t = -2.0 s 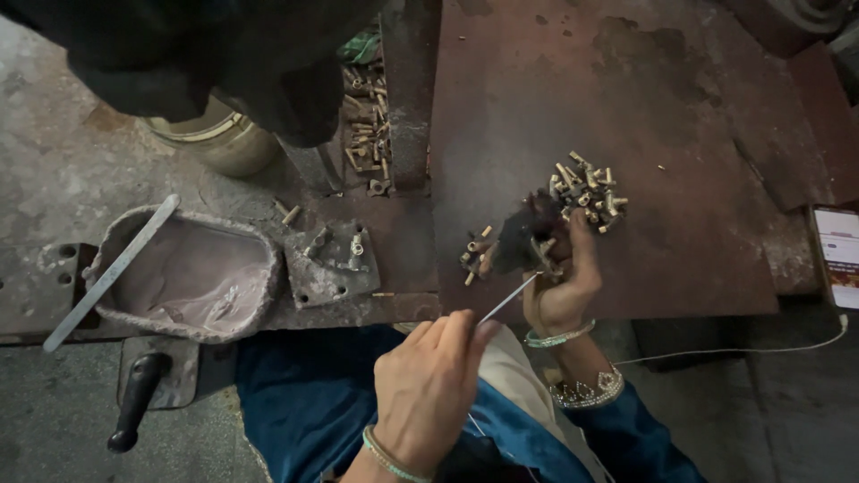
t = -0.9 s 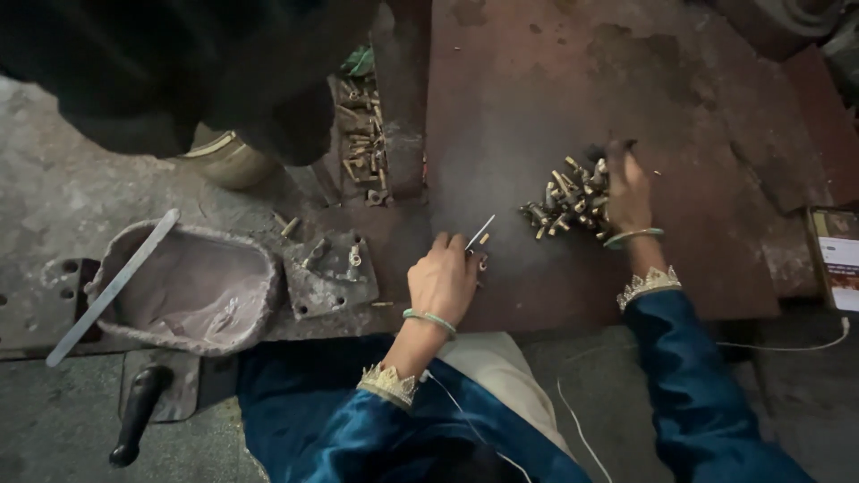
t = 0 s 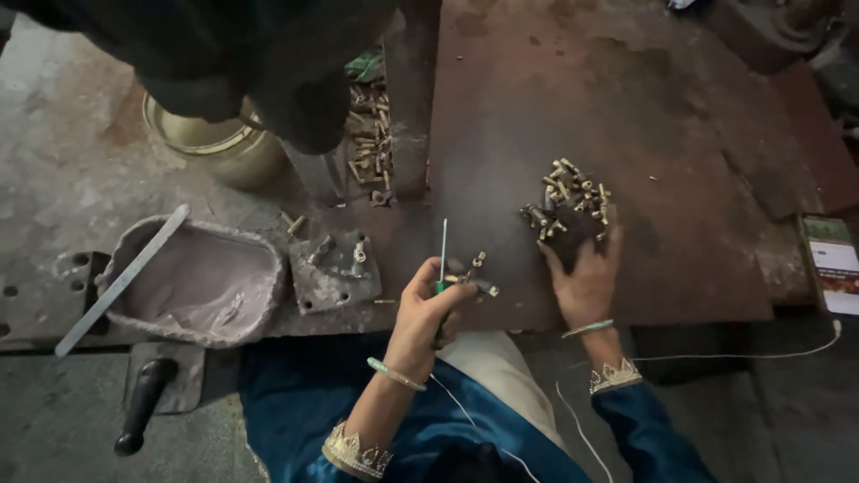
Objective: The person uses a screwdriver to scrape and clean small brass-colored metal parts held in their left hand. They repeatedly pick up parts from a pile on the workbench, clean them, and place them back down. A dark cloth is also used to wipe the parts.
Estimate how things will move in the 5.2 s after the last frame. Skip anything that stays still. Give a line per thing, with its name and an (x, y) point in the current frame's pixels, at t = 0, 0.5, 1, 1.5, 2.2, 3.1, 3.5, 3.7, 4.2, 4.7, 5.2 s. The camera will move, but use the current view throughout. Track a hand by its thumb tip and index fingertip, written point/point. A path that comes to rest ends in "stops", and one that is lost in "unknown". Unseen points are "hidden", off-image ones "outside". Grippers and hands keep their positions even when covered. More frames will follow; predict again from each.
green-handled screwdriver: (442, 275) (440, 277) (473, 303) (457, 298) (487, 305) (488, 318) (476, 334) (480, 326) stops
dark cloth: (574, 235) (544, 267) (505, 255) (494, 272) (509, 246) (513, 242) (510, 247) (512, 243) (512, 240) stops
brass valve fitting: (483, 286) (483, 277) (497, 279) (484, 287) (533, 272) (528, 269) (524, 275) (528, 270) stops
left hand: (469, 289)/(460, 272) (480, 285)/(471, 276) (491, 295)/(500, 295) (495, 297)/(491, 305) (477, 332)/(477, 302) (487, 343)/(484, 310) (483, 340)/(464, 310) (482, 339)/(469, 325) (465, 345)/(466, 333) (486, 340)/(464, 308) (491, 336)/(464, 307)
right hand: (544, 247)/(574, 232) (527, 272)/(537, 265) (502, 256)/(490, 253) (520, 261)/(483, 282) (560, 231)/(512, 220) (591, 240)/(538, 238) (586, 239)/(527, 239) (588, 238)/(542, 235) (591, 232)/(534, 229) (570, 241)/(545, 228) (589, 235)/(546, 220)

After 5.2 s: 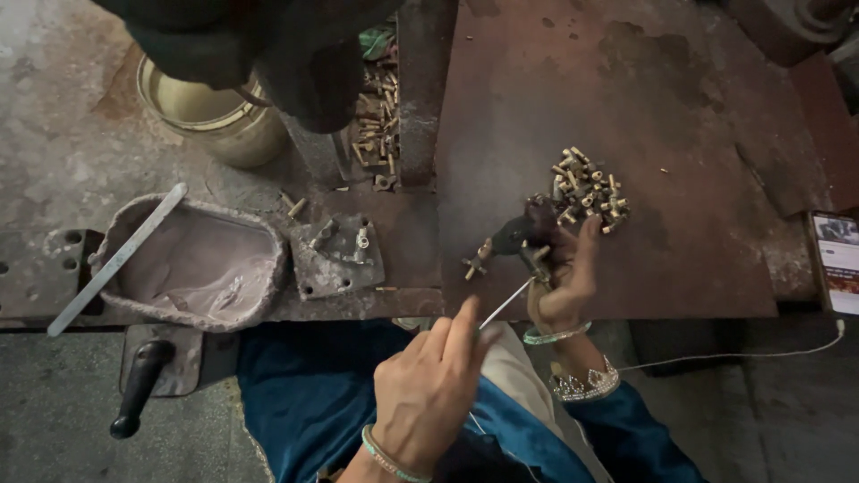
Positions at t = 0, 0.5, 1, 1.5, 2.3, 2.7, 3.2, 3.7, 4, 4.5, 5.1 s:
green-handled screwdriver: (483, 325) (479, 326) (480, 325) (481, 326) (489, 320) (490, 322) (533, 266) (582, 218) (554, 196) (474, 248) (449, 259)
dark cloth: (523, 231) (523, 231) (523, 231) (520, 231) (527, 231) (527, 231) (518, 233) (585, 203) (593, 172) (637, 221) (502, 246)
left hand: (499, 335)/(472, 304) (497, 333)/(463, 313) (493, 334)/(461, 322) (499, 334)/(467, 319) (499, 330)/(478, 312) (504, 334)/(479, 314) (537, 279)/(527, 261) (575, 235)/(564, 223) (562, 202)/(549, 196) (494, 269)/(468, 247) (470, 259)/(473, 263)
right hand: (602, 233)/(557, 215) (600, 228)/(543, 218) (594, 232)/(557, 216) (593, 234)/(557, 220) (599, 230)/(556, 214) (586, 233)/(572, 212) (568, 218)/(521, 223) (645, 195)/(611, 187) (610, 165)/(623, 135) (615, 256)/(638, 220) (514, 267)/(504, 260)

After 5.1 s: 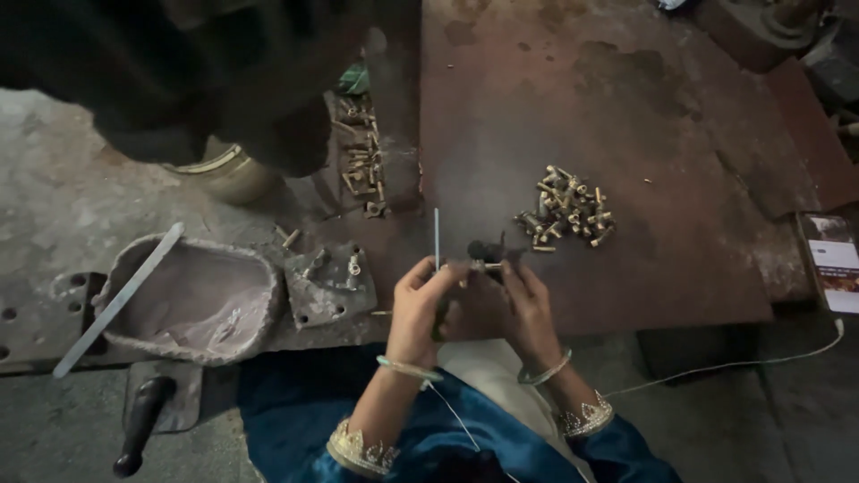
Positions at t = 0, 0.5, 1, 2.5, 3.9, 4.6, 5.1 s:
green-handled screwdriver: (438, 268) (468, 298) (483, 301) (470, 311) (479, 320) (483, 316) (477, 322)
dark cloth: (491, 255) (497, 254) (503, 256) (507, 252) (516, 247) (519, 247) (522, 243)
brass valve fitting: (483, 267) (504, 282) (528, 277) (525, 281) (537, 277) (540, 277) (542, 272)
left hand: (457, 267)/(461, 271) (504, 303)/(502, 302) (514, 304)/(489, 285) (454, 343)/(479, 295) (488, 331)/(471, 316) (478, 327)/(462, 320) (486, 331)/(461, 330)
right hand: (504, 274)/(494, 268) (544, 255)/(499, 270) (572, 238)/(499, 244) (561, 239)/(502, 246) (571, 232)/(517, 233) (573, 231)/(515, 235) (527, 242)/(526, 224)

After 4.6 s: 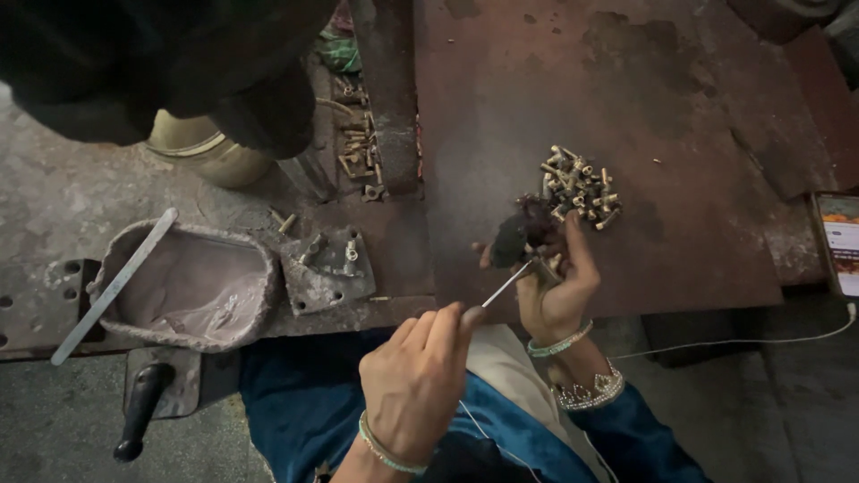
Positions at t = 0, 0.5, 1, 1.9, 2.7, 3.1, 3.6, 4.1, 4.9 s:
green-handled screwdriver: (482, 307) (475, 313) (474, 313) (473, 309) (533, 280) (540, 265) (536, 256) (548, 250) (555, 222)
dark cloth: (521, 233) (524, 230) (525, 230) (520, 228) (517, 241) (523, 231) (520, 218) (524, 205) (545, 190)
brass valve fitting: (544, 264) (545, 259) (545, 260) (540, 258) hidden hidden (541, 234) (555, 226) hidden
left hand: (477, 319)/(459, 312) (485, 322)/(459, 321) (483, 318)/(458, 311) (483, 313)/(464, 301) (524, 272)/(521, 245) (529, 256)/(524, 244) (539, 253)/(527, 228) (532, 240)/(536, 214) (572, 215)/(553, 202)
right hand: (579, 216)/(517, 220) (529, 229)/(529, 209) (585, 213)/(524, 208) (566, 214)/(517, 206) (548, 240)/(512, 237) (561, 225)/(526, 223) (566, 212)/(519, 210) (573, 201)/(531, 195) (599, 183)/(560, 184)

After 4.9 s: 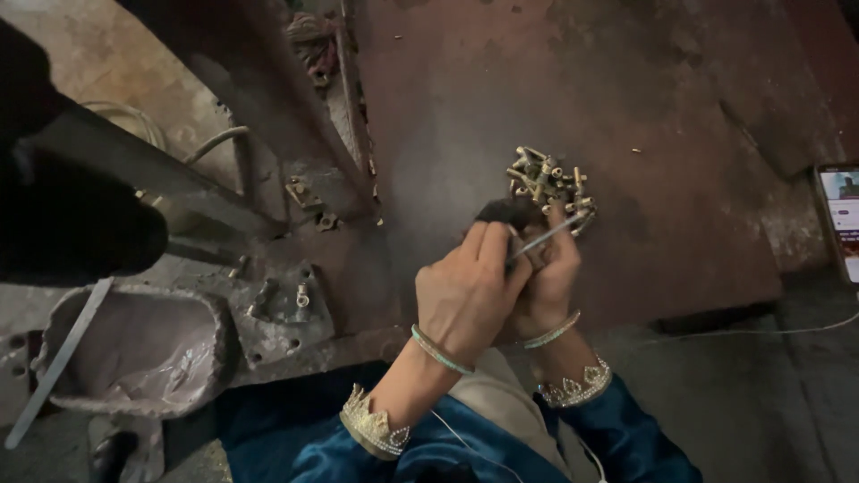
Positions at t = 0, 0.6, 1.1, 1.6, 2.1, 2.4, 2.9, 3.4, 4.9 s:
green-handled screwdriver: (515, 255) (494, 202) (488, 211) (466, 167) (481, 130) stops
dark cloth: (505, 217) (558, 170) (583, 165) (633, 176) (629, 196) (625, 197) (627, 201) (625, 203) (644, 214)
left hand: (528, 254)/(506, 241) (508, 209)/(492, 200) (501, 213)/(486, 206) (464, 188)/(457, 154) (510, 302)/(527, 280) (519, 210)/(527, 180) (553, 218)/(547, 206) (489, 280)/(487, 264) (507, 162)/(506, 149)
right hand: (562, 206)/(519, 211) (524, 181)/(553, 165) (568, 174)/(573, 167) (657, 189)/(648, 164) (639, 211)/(633, 191) (630, 213)/(622, 193) (639, 210)/(627, 193) (632, 213)/(625, 195) (642, 220)/(636, 204)

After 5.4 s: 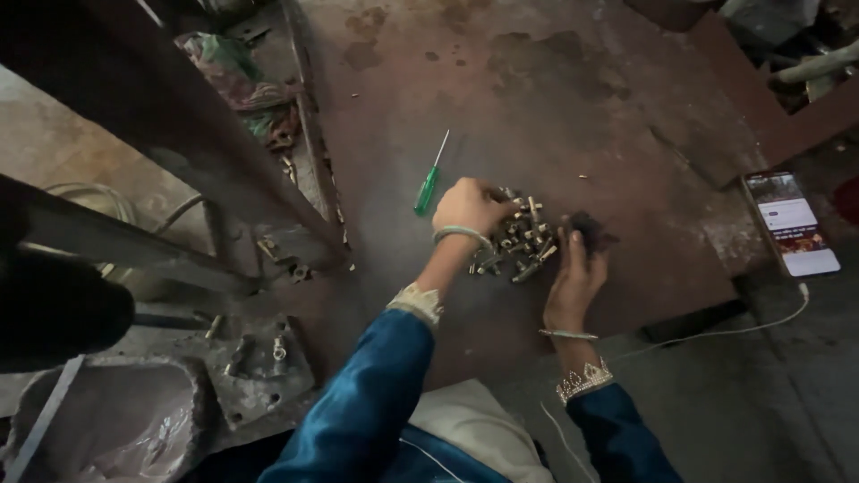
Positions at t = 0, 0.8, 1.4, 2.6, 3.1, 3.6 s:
brass valve fitting: hidden hidden (386, 179) (344, 151) stops
left hand: (515, 209)/(496, 200) (466, 262)/(475, 245) (399, 174)/(391, 178) (460, 235)/(449, 223) (513, 277)/(495, 268) (425, 223)/(425, 209)

